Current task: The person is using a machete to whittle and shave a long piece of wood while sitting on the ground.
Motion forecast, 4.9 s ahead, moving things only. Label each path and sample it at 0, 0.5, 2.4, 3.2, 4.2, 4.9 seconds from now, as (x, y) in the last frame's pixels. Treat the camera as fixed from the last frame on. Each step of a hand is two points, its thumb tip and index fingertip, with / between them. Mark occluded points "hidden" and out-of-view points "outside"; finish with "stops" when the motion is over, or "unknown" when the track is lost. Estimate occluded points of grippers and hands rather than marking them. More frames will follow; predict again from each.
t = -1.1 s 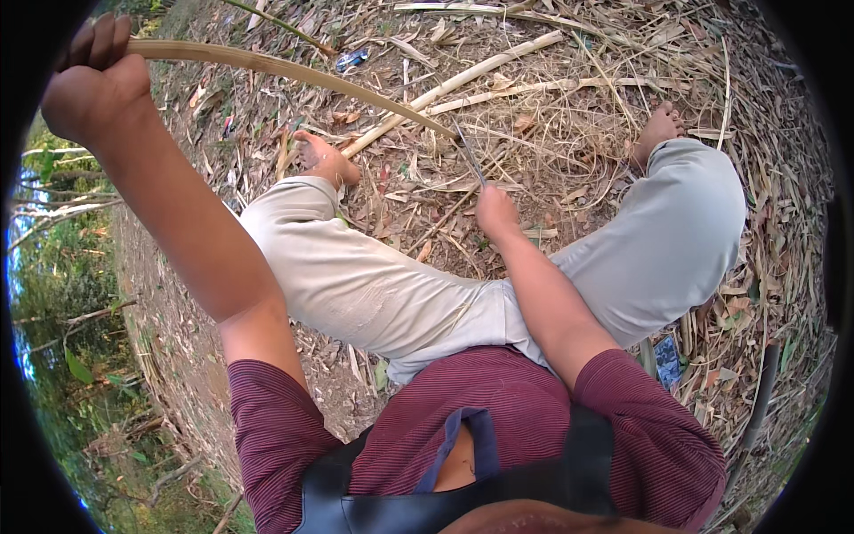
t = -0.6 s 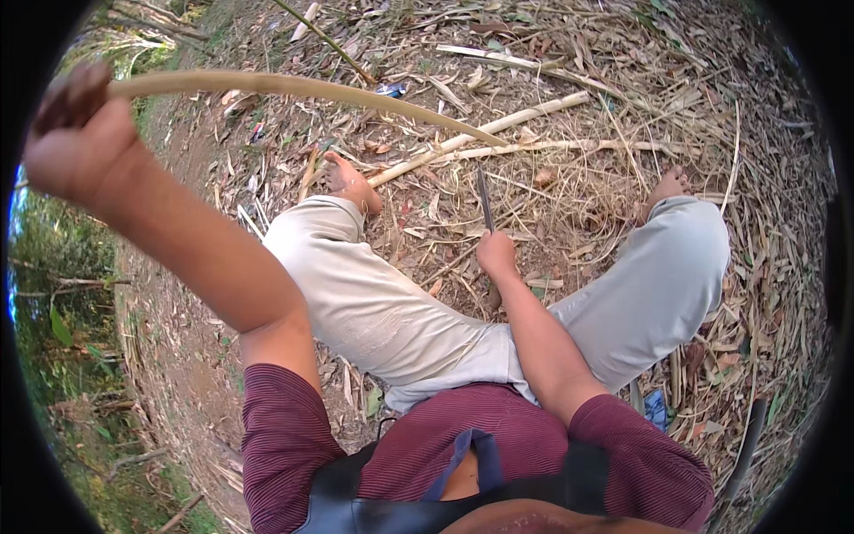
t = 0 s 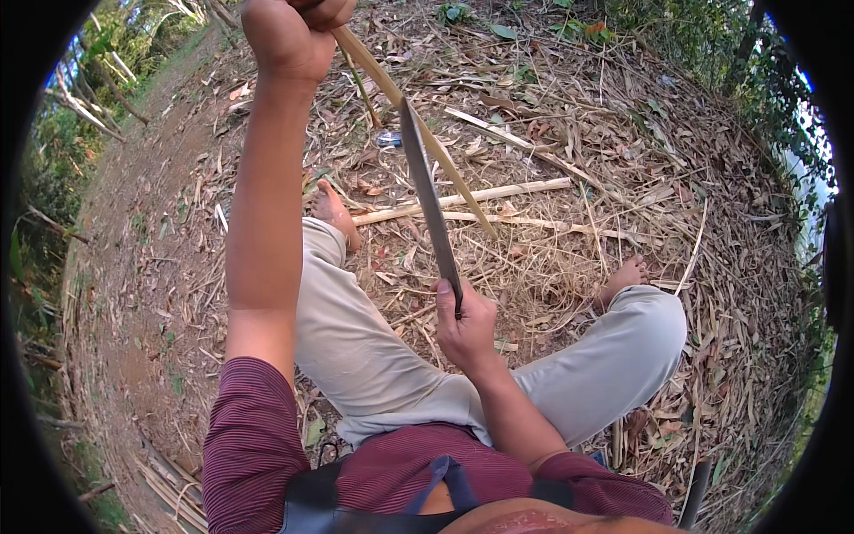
long bamboo strip: (407, 112) (406, 109) (351, 94) (428, 170) (415, 200) (414, 181)
machete: (432, 218) (464, 143) (462, 194) (449, 184) (467, 214) (451, 205)
right hand: (439, 283)/(436, 290) (479, 226)/(463, 241) (466, 256)/(456, 268) (461, 282)/(453, 274) (478, 305)/(477, 309) (454, 300)/(455, 292)

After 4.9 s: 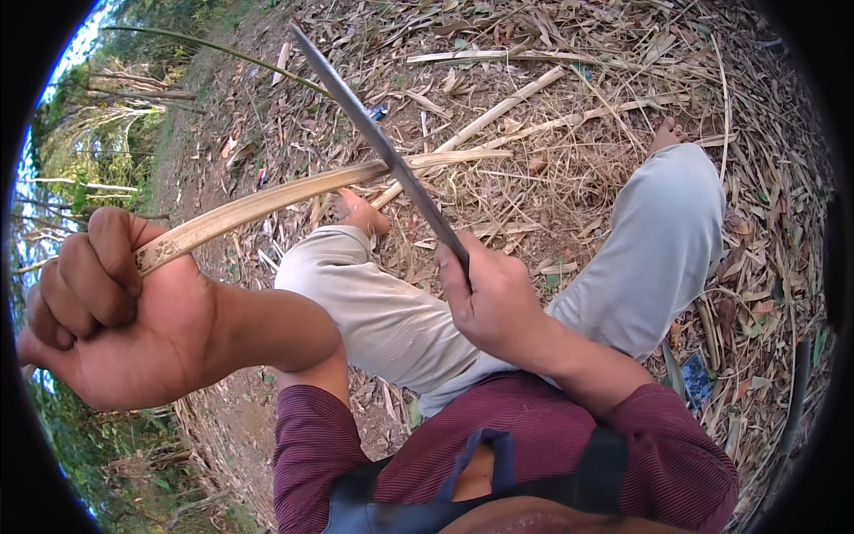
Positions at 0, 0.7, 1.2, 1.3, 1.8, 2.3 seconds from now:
long bamboo strip: (310, 187) (302, 203) (309, 211) (315, 175) (319, 167) hidden
machete: (398, 167) (334, 199) (475, 169) (447, 155) (407, 173) (482, 161)
right hand: (446, 260)/(444, 251) (443, 263)/(446, 254) (480, 229)/(488, 226) (468, 244)/(474, 241) (459, 230)/(465, 232) (488, 209)/(491, 222)

